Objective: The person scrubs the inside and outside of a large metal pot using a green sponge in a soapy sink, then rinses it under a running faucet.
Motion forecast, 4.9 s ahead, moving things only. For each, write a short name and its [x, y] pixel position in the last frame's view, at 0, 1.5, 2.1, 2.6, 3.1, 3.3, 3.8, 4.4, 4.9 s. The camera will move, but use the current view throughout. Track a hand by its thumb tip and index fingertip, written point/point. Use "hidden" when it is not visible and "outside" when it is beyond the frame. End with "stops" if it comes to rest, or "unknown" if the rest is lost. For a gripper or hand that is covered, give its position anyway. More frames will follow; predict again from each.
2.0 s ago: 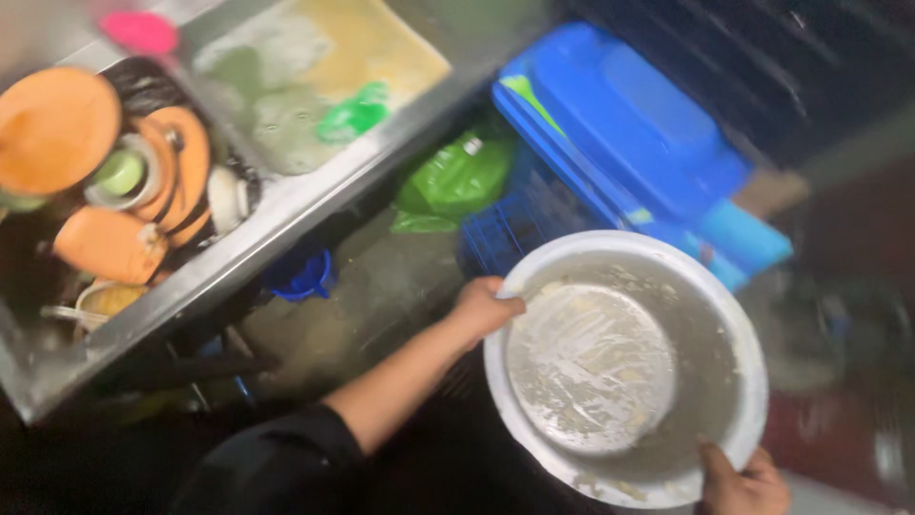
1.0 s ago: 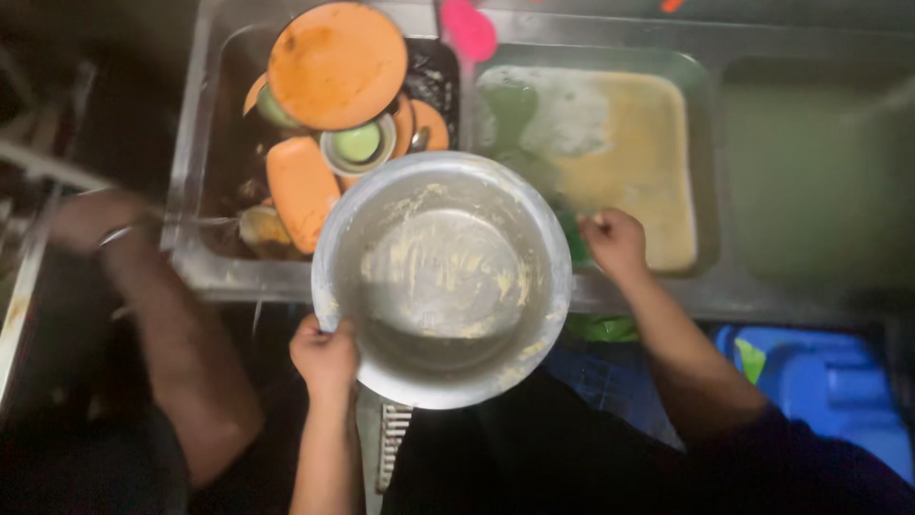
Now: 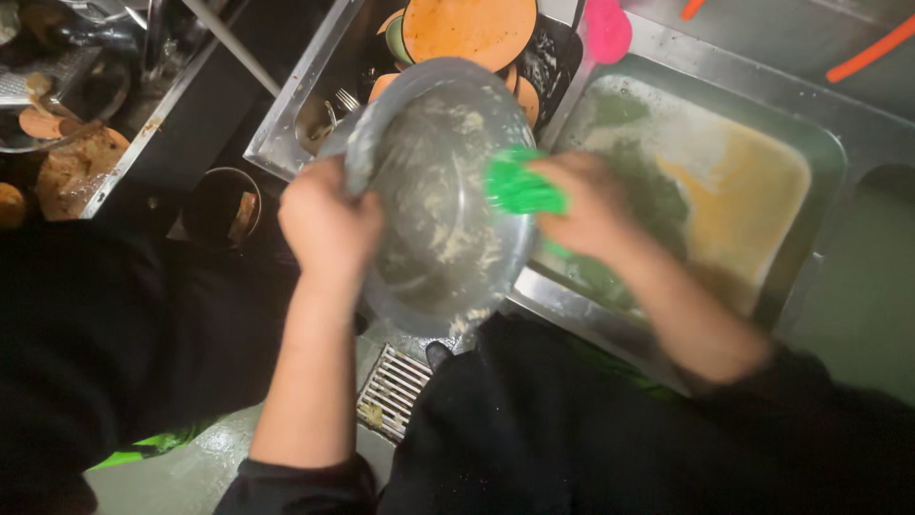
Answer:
large metal pot: [436, 197] [450, 172] [461, 183] [457, 179] [461, 166] [473, 161] [464, 159] [463, 177] [448, 142]
green sponge: [522, 183] [474, 190] [484, 224] [453, 266] [415, 316] [452, 246] [486, 180] [420, 299] [424, 268]
left hand: [365, 196]/[347, 179] [425, 188]/[428, 180] [426, 185]/[434, 179] [418, 174]/[425, 175] [414, 190]/[407, 174] [410, 195]/[401, 158] [414, 199]/[406, 175] [460, 188]/[446, 147] [428, 269]/[409, 247]
right hand: [552, 214]/[536, 175] [481, 196]/[471, 184] [492, 253]/[497, 227] [449, 271]/[458, 252] [418, 271]/[427, 264] [457, 265]/[468, 250] [510, 205]/[508, 194] [403, 319]/[413, 250] [413, 247]/[410, 238]

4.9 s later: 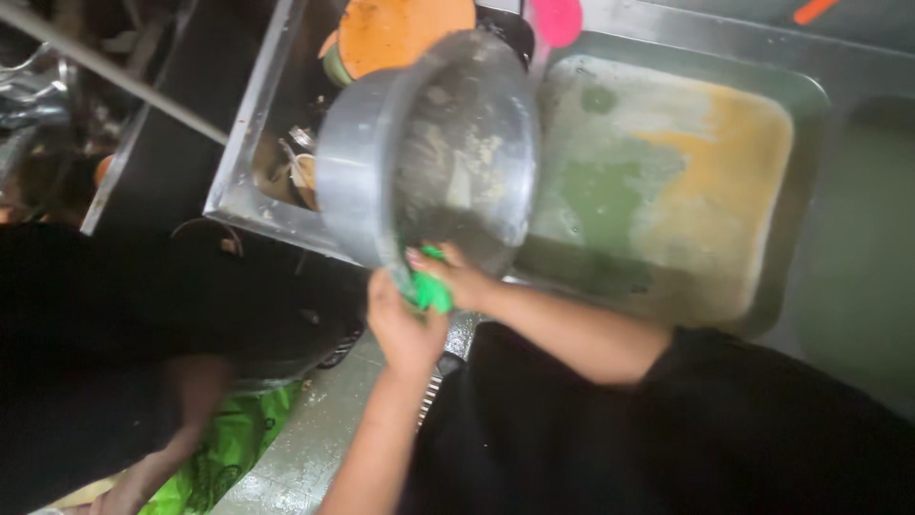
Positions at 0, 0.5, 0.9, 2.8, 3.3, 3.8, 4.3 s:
large metal pot: [432, 160] [428, 163] [428, 163] [422, 174] [411, 173] stops
green sponge: [429, 283] hidden hidden hidden hidden [422, 267] [438, 266]
left hand: [435, 287]/[413, 270] [423, 267]/[418, 268] [423, 265]/[415, 264] [413, 255]/[404, 255] [411, 251]/[400, 251] [407, 259]/[398, 259] [405, 260]/[395, 259]
right hand: [414, 264]/[408, 254] [432, 277]/[428, 260] [447, 260]/[438, 234] [447, 264]/[438, 251] [444, 279]/[432, 266] [445, 285]/[439, 279] [450, 280]/[458, 264]

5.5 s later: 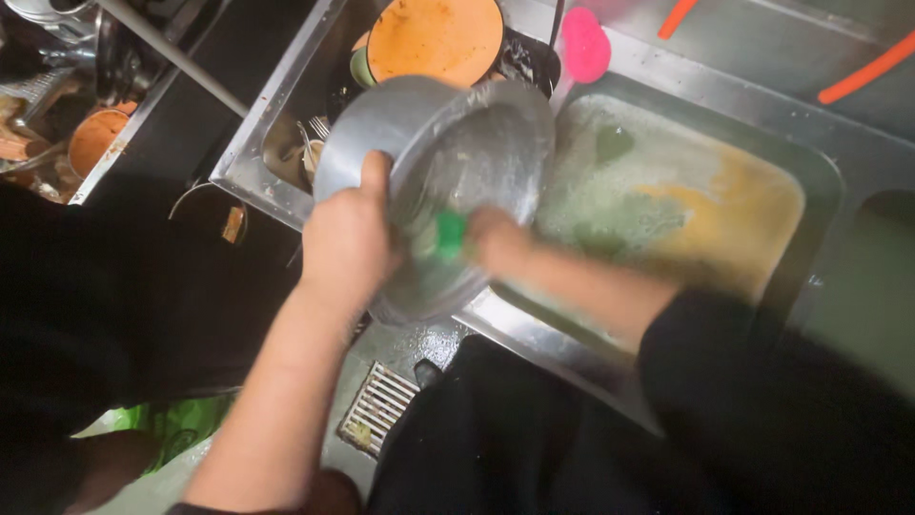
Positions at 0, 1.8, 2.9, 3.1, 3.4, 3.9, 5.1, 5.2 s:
large metal pot: [435, 193] [416, 191] [416, 180] [413, 199] [413, 188] [417, 167] [437, 184] [445, 207]
green sponge: [450, 233] [444, 194] [452, 218] [454, 223] [431, 295] [436, 254] [424, 273] [420, 286]
left hand: [381, 221]/[371, 176] [391, 243]/[374, 222] [387, 249]/[378, 219] [383, 256]/[377, 230] [385, 238]/[376, 224] [381, 245]/[364, 232] [403, 249]/[388, 222] [407, 227]/[399, 165]
right hand: [457, 255]/[461, 249] [471, 218]/[462, 204] [428, 280]/[429, 236] [475, 253]/[471, 243] [441, 295]/[438, 286] [461, 272]/[469, 262] [425, 293]/[422, 263] [430, 303]/[421, 279]

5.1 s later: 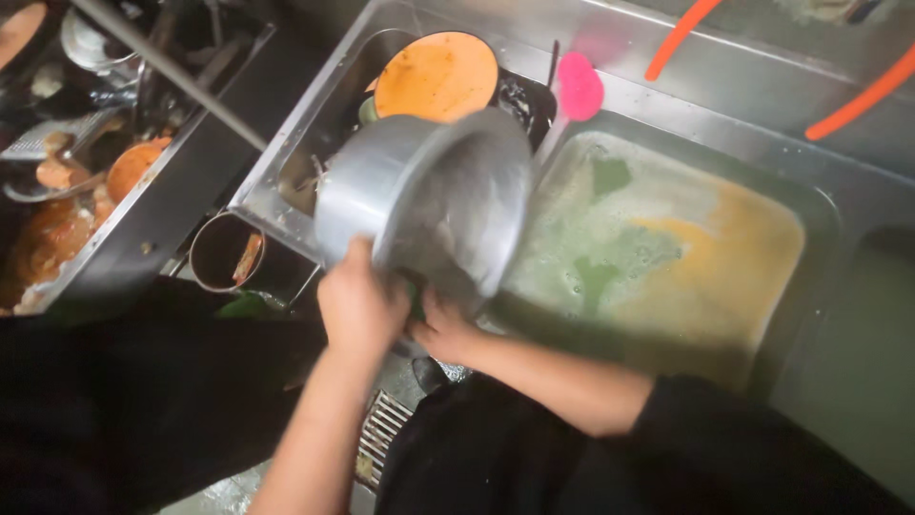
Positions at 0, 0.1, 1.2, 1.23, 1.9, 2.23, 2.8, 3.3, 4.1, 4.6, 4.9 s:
large metal pot: [426, 215] [432, 234] [377, 265] [377, 265] [388, 266] [382, 264] [387, 257] [384, 254] [397, 261] [389, 264] [405, 241]
green sponge: [416, 300] [413, 314] hidden hidden hidden hidden hidden hidden hidden hidden [422, 276]
left hand: [393, 274]/[381, 249] [397, 253]/[391, 197] [391, 232]/[394, 215] [392, 233]/[395, 216] [389, 238]/[395, 220] [386, 246]/[388, 227] [390, 240]/[393, 221] [387, 241]/[394, 220] [386, 243]/[393, 228] [385, 240]/[386, 214] [371, 332]/[348, 324]
right hand: [416, 320]/[414, 292] [422, 330]/[414, 308] [444, 284]/[426, 253] [452, 264]/[432, 235] [418, 291]/[420, 251] [427, 293]/[421, 261] [410, 307]/[408, 261] [415, 316]/[410, 274] [430, 291]/[421, 262] [413, 324]/[414, 286] [425, 309]/[430, 282]

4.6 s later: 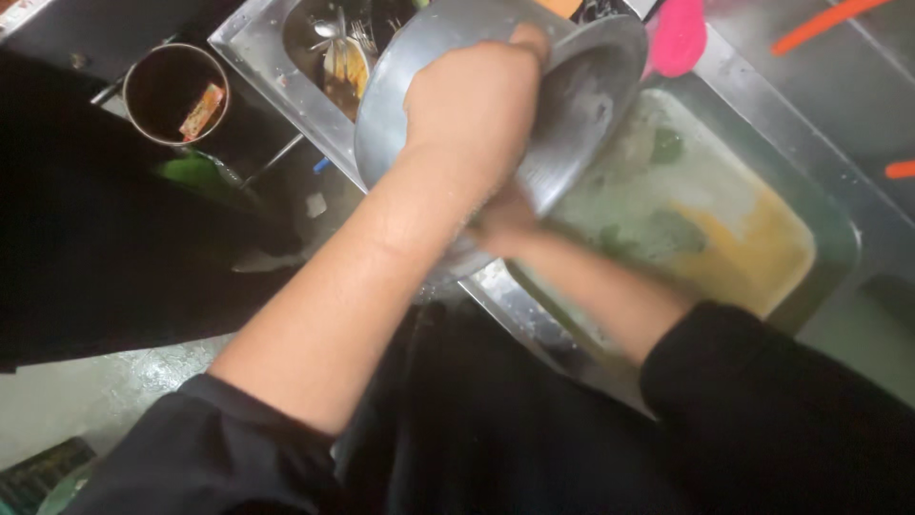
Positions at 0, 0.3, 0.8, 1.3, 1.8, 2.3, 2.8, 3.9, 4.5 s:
large metal pot: [497, 132] [508, 117] [542, 124] [540, 114] [524, 149] [567, 182] [550, 169] [562, 166] [559, 158]
green sponge: hidden [475, 178] [471, 219] [514, 177] [569, 122] [518, 151] [545, 179] [586, 240] [577, 211]
left hand: [506, 97]/[518, 64] [439, 213]/[416, 196] [490, 129]/[521, 55] [492, 120]/[550, 29] [416, 162]/[408, 82] [465, 199]/[450, 148] [472, 194]/[458, 139] [479, 200]/[462, 160] [476, 207]/[452, 173]
right hand: [452, 229]/[460, 189] [472, 215]/[480, 189] [472, 239]/[467, 225] [441, 232]/[435, 223] [576, 164]/[595, 106] [533, 154]/[534, 148] [546, 181]/[549, 176] [589, 211]/[594, 206] [574, 189]/[581, 183]

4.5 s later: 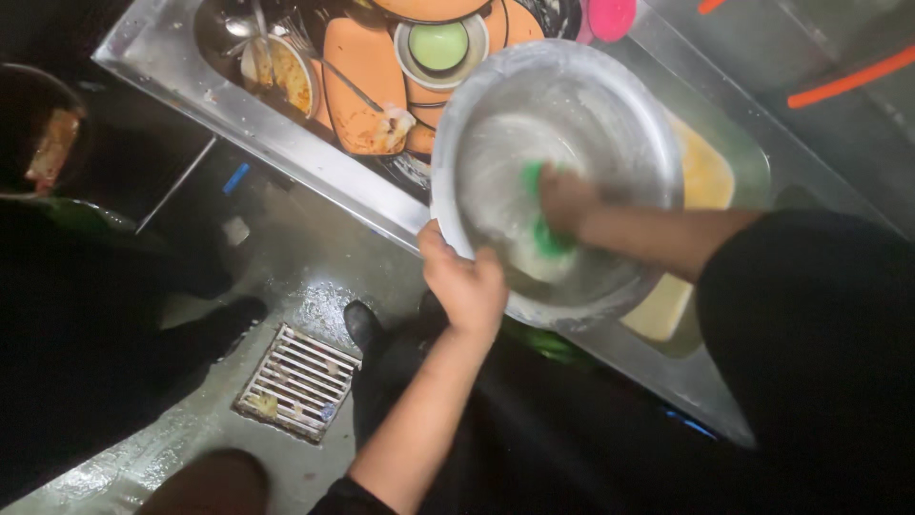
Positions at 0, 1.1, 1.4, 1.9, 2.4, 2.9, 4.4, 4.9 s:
large metal pot: [558, 185] [550, 184] [544, 174] [533, 173] [551, 180] [557, 176] [552, 189] [553, 190]
green sponge: [542, 209] [486, 153] [556, 269] [543, 212] [456, 211] hidden [570, 278] [555, 238]
right hand: [537, 188]/[540, 179] [507, 154]/[500, 126] [532, 254]/[524, 245] [549, 213]/[539, 202] [445, 151]/[445, 158] [499, 270]/[475, 263] [548, 264]/[531, 260] [545, 239]/[545, 177]

